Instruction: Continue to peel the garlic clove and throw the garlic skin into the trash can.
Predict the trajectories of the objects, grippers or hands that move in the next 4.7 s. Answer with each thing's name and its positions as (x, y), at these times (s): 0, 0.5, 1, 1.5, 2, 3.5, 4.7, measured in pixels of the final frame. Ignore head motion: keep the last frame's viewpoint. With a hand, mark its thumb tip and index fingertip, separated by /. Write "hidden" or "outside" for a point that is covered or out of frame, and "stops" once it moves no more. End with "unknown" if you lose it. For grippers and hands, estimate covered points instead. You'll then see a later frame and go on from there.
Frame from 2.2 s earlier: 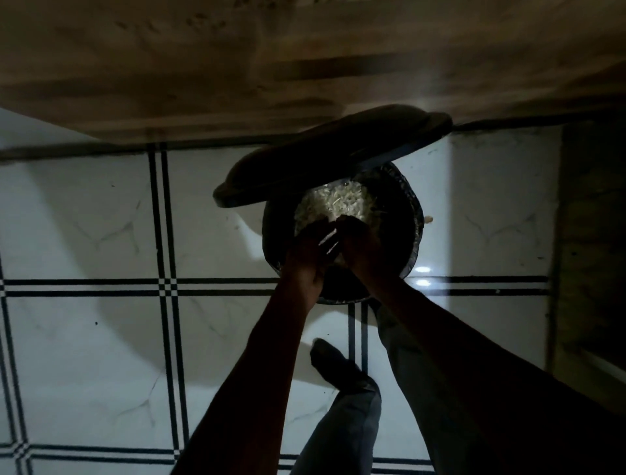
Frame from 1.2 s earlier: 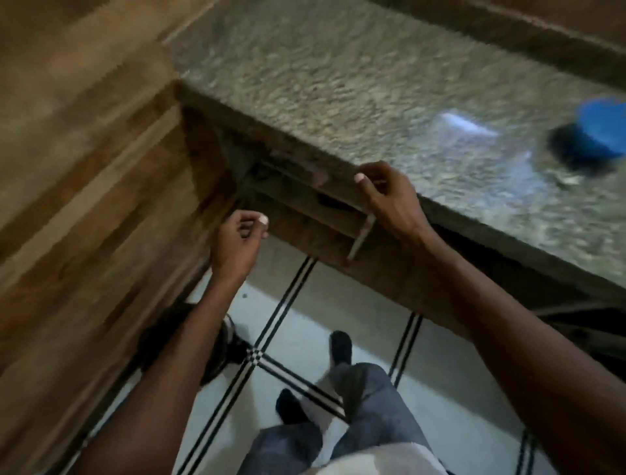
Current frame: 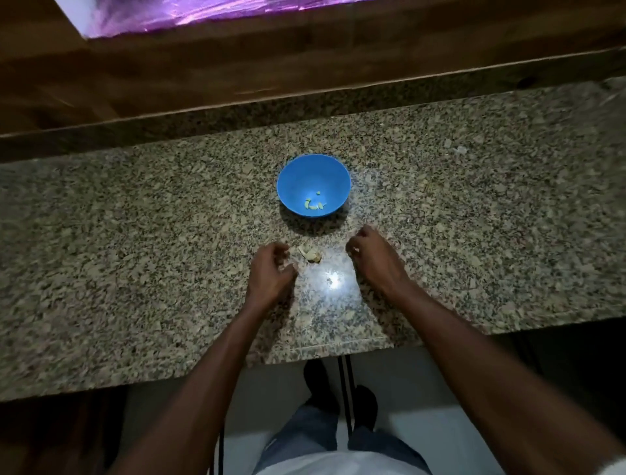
slender peeled garlic clove: (349, 251) (329, 196) (316, 191) stops
large unpeeled garlic clove with curved tip: (312, 255) (314, 256) (318, 242) (320, 237) (319, 244) stops
left hand: (295, 267)/(286, 249) (318, 263)/(314, 248) (316, 246)/(312, 242) (319, 240)/(316, 238) (320, 247)/(313, 245) (313, 245)/(311, 246) (304, 280)/(305, 265)
right hand: (356, 255)/(355, 257) (323, 188)/(325, 190) (320, 244)/(317, 237) (322, 243)/(320, 233) (319, 250)/(320, 241) (315, 253)/(316, 251) (326, 262)/(324, 262)

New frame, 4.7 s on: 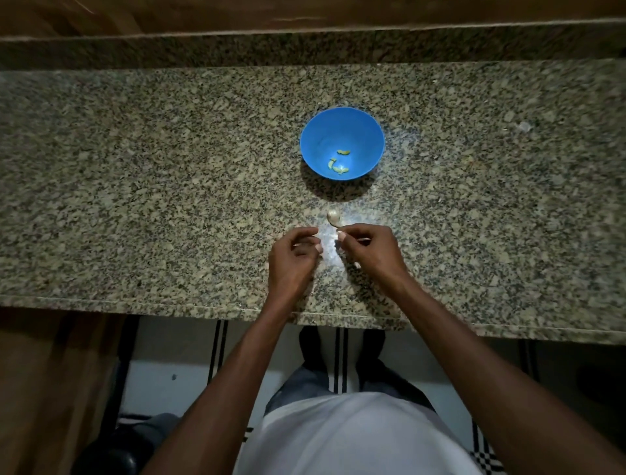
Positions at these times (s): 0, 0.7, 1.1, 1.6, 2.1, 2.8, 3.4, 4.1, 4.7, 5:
left hand: (314, 248)/(317, 233) (317, 245)/(315, 229) (316, 246)/(314, 230) (314, 245)/(316, 234) (332, 241)/(332, 236) (332, 248)/(329, 242) (331, 245)/(331, 241) (324, 242)/(326, 244) (322, 243)/(320, 244) (328, 247)/(328, 243)
right hand: (340, 234)/(338, 234) (348, 249)/(343, 257) (345, 241)/(343, 248) (348, 244)/(346, 250) (337, 241)/(339, 241) (338, 246)/(339, 244) (334, 245)/(339, 250) (336, 250)/(333, 247) (332, 258)/(339, 245) (335, 256)/(337, 251)

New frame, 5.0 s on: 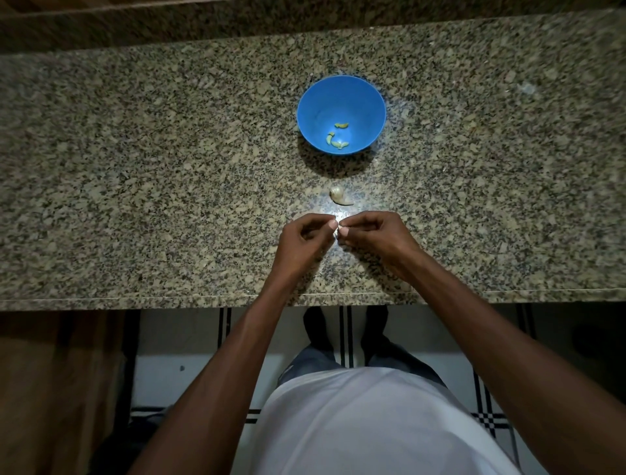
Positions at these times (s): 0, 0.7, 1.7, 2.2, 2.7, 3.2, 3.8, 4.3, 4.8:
left hand: (335, 225)/(334, 221) (332, 219)/(332, 228) (333, 227)/(331, 213) (320, 227)/(328, 217) (329, 225)/(328, 216) (327, 232)/(329, 222) (339, 229)/(333, 226) (331, 222)/(333, 224) (335, 223)/(333, 220)
right hand: (342, 233)/(343, 228) (341, 229)/(342, 224) (345, 227)/(339, 227) (334, 230)/(337, 223) (336, 227)/(338, 221) (341, 226)/(338, 222) (339, 228)/(341, 223) (342, 224)/(340, 218) (341, 221)/(340, 216)

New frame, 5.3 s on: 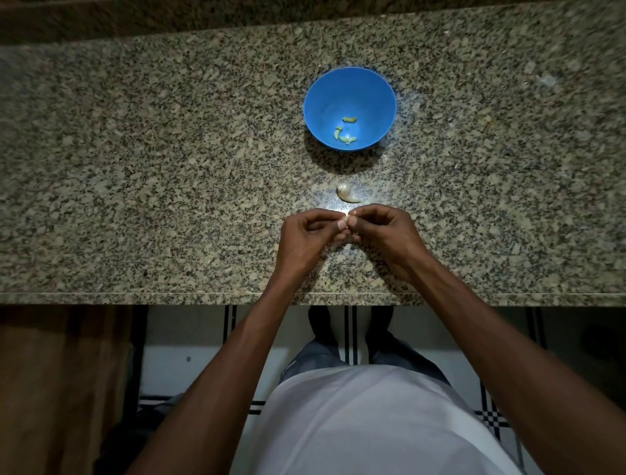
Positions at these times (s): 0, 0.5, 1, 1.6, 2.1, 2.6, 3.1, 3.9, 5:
small garlic clove: (347, 222) (346, 223) (343, 223) (344, 223) (346, 223) (348, 225) (344, 223) (349, 223) (382, 190)
left hand: (345, 225)/(341, 220) (341, 223)/(340, 226) (338, 222)/(343, 229) (342, 224)/(351, 230) (340, 220)/(347, 229) (333, 236)/(332, 227) (340, 225)/(338, 221) (340, 222)/(342, 226) (311, 242)/(324, 226)
right hand: (349, 222)/(350, 219) (350, 226)/(349, 220) (347, 227)/(346, 218) (347, 225)/(345, 218) (351, 226)/(347, 218) (354, 229)/(350, 221) (346, 228)/(349, 217) (353, 227)/(351, 218) (362, 245)/(352, 250)

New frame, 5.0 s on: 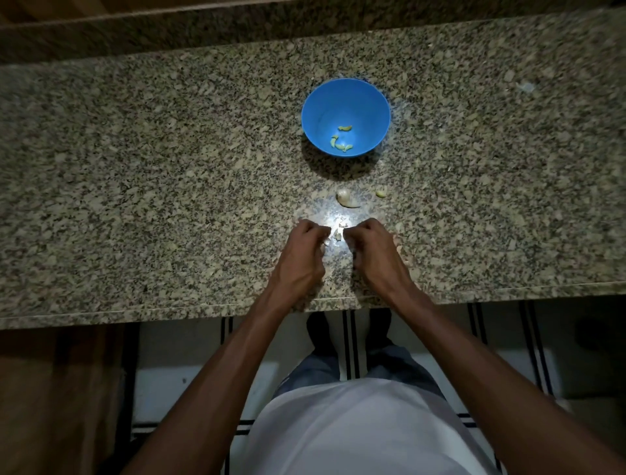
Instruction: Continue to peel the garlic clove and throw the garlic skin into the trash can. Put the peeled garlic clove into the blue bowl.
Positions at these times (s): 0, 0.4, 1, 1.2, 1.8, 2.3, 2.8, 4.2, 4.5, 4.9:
bits of papery garlic skin: (338, 232) (338, 232) (335, 237) (341, 237) (309, 239) (281, 242) (86, 462) hidden hidden hidden
left hand: (314, 248)/(326, 232) (339, 250)/(325, 234) (312, 247)/(322, 244) (296, 235)/(302, 239) (310, 238)/(312, 237) (281, 250)/(281, 247) (103, 456)/(93, 456) outside unknown
right hand: (365, 248)/(356, 254) (345, 247)/(342, 239) (351, 241)/(347, 244) (344, 249)/(337, 243) (348, 264)/(341, 262) (314, 242)/(311, 237) (110, 410)/(104, 406) outside outside outside

